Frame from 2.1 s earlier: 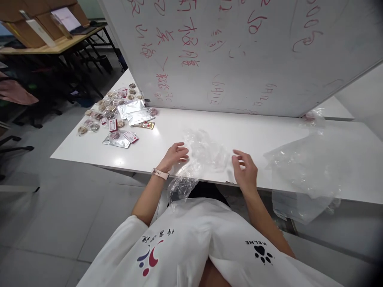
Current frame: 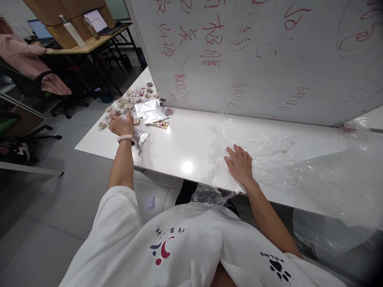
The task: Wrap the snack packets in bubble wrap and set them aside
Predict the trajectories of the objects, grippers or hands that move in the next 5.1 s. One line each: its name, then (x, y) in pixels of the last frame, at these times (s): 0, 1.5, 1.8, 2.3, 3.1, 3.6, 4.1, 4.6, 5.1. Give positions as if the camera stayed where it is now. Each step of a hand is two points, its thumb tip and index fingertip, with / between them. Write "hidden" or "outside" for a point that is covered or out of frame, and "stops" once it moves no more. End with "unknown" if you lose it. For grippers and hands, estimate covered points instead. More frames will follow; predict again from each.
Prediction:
clear plastic wrap sheet: (245, 158) (243, 161) (243, 161) (243, 161) (244, 154) (239, 151) (242, 151) stops
red and white snack packets: hidden (188, 153) (196, 151) (243, 172) (238, 168) (240, 168) (244, 168) (243, 172) (243, 173)
left hand: (130, 114)/(119, 117) (191, 149)/(182, 145) (197, 150)/(193, 147) (239, 175)/(239, 164) (213, 149)/(210, 149) (227, 172)/(222, 157) (238, 166)/(237, 154) (233, 165)/(239, 161) (235, 175)/(239, 167)
right hand: (227, 158)/(227, 149) (228, 157)/(227, 149) (233, 155)/(232, 146) (267, 149)/(257, 146) (248, 161)/(246, 162) (250, 170)/(244, 165) (250, 172)/(244, 168) (250, 174)/(244, 168) (238, 176)/(233, 164)

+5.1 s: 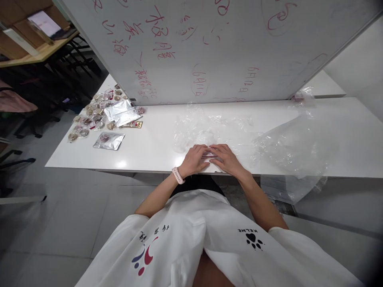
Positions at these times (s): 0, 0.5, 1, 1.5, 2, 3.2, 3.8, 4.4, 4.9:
clear plastic wrap sheet: (211, 136) (209, 135) (209, 135) (209, 136) (209, 139) (191, 141) (206, 139) (203, 139) (201, 141)
red and white snack packets: (209, 154) (207, 148) (209, 148) (208, 147) (207, 148) (200, 148) (209, 149) (204, 147) (203, 144)
left hand: (208, 158)/(210, 151) (205, 149)/(200, 152) (210, 152)/(208, 142) (209, 154)/(206, 145) (203, 141)/(200, 140) (196, 165)/(199, 164) (207, 149)/(211, 146) (206, 153)/(204, 145) (199, 137)/(196, 133)
right hand: (211, 158)/(205, 149) (212, 148)/(212, 150) (209, 151)/(210, 141) (212, 153)/(210, 143) (215, 141)/(220, 148) (206, 144)/(202, 145) (207, 154)/(203, 149) (209, 150)/(205, 145) (203, 148)/(201, 140)

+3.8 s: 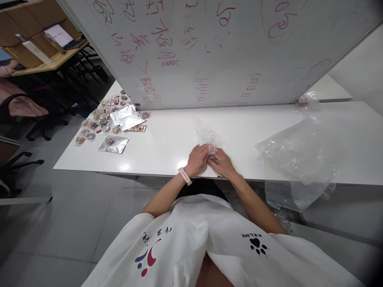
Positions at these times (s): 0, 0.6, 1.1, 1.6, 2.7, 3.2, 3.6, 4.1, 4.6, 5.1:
clear plastic wrap sheet: (208, 143) (206, 143) (204, 145) (204, 144) (202, 143) (236, 129) (268, 116) (307, 99) stops
red and white snack packets: (211, 153) (206, 151) (206, 148) (203, 144) (203, 143) hidden hidden hidden hidden hidden
clear plastic wrap sheet: hidden hidden hidden hidden hidden hidden hidden (295, 150) (246, 144) (244, 144)
clear plastic wrap sheet: (298, 153) (298, 153) (298, 153) (298, 153) (298, 153) (298, 153) (298, 153) (296, 156) (250, 149) (250, 149)
left hand: (209, 154)/(213, 150) (209, 157)/(206, 150) (202, 141)/(199, 137) (201, 137)/(199, 140) (201, 144)/(200, 139) (197, 139)/(197, 137) (197, 138)/(198, 137) (196, 139)/(197, 140) (230, 157)/(230, 139) (217, 131)/(222, 132)
right hand: (209, 158)/(206, 153) (211, 155)/(207, 150) (205, 152)/(204, 144) (205, 138)/(209, 145) (208, 145)/(202, 137) unknown

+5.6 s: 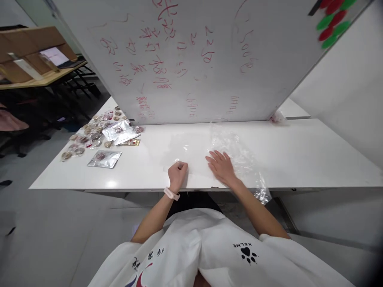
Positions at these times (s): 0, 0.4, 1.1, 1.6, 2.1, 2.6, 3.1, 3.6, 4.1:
clear plastic wrap sheet: (200, 151) (201, 153) (191, 155) stops
silver foil packet: (116, 130) (116, 130) (116, 130) (117, 130) (115, 158) (119, 157) (119, 157) (135, 155) (133, 144)
silver foil packet: (105, 159) (105, 159) (105, 159) (105, 159) (94, 161) (119, 160) (119, 160) (137, 159) (133, 146)
right hand: (210, 162)/(206, 157) (237, 157)/(232, 153) (190, 171)/(187, 163) (190, 170)/(187, 162) (191, 171)/(187, 162) (190, 171)/(187, 163) (190, 170)/(186, 162) (189, 171)/(187, 163) (189, 174)/(185, 166)

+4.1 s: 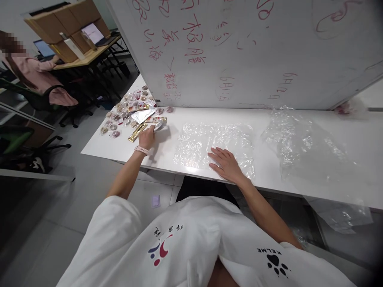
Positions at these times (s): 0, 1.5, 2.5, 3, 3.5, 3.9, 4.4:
clear plastic wrap sheet: (215, 147) (204, 143) (211, 148) (212, 151) (214, 143) (219, 142) (223, 157)
silver foil packet: (157, 125) (207, 150) (212, 160) (212, 163) (213, 145) (219, 145) (223, 159)
silver foil packet: (157, 128) (203, 153) hidden hidden hidden hidden hidden
left hand: (155, 133)/(156, 127) (188, 146)/(186, 140) (206, 179)/(214, 154) (210, 179)/(214, 156) (211, 138)/(210, 139) (213, 135)/(206, 128) (224, 142)/(214, 147)
right hand: (211, 164)/(208, 154) (208, 160)/(204, 149) (222, 177)/(213, 156) (224, 168)/(213, 160) (225, 140)/(229, 149) (225, 139)/(231, 132) (222, 152)/(219, 148)

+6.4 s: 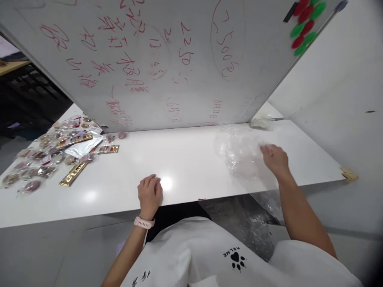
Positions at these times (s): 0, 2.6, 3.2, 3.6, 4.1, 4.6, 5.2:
clear plastic wrap sheet: (241, 153) (192, 173) (190, 168) (179, 174) (170, 173) stops
long gold stick packet: (74, 173) (74, 173) (74, 173) (74, 173) (74, 173) (81, 169) (103, 153)
left hand: (158, 183)/(161, 180) (163, 182)/(159, 168) (156, 173)/(151, 175) (162, 167)/(160, 155) (124, 151)/(125, 144) (81, 179)/(74, 170) (108, 154)/(110, 149)
right hand: (262, 147)/(260, 152) (218, 150)/(228, 138) (208, 151)/(207, 151) (195, 175)/(201, 183) (178, 165)/(176, 159) stops

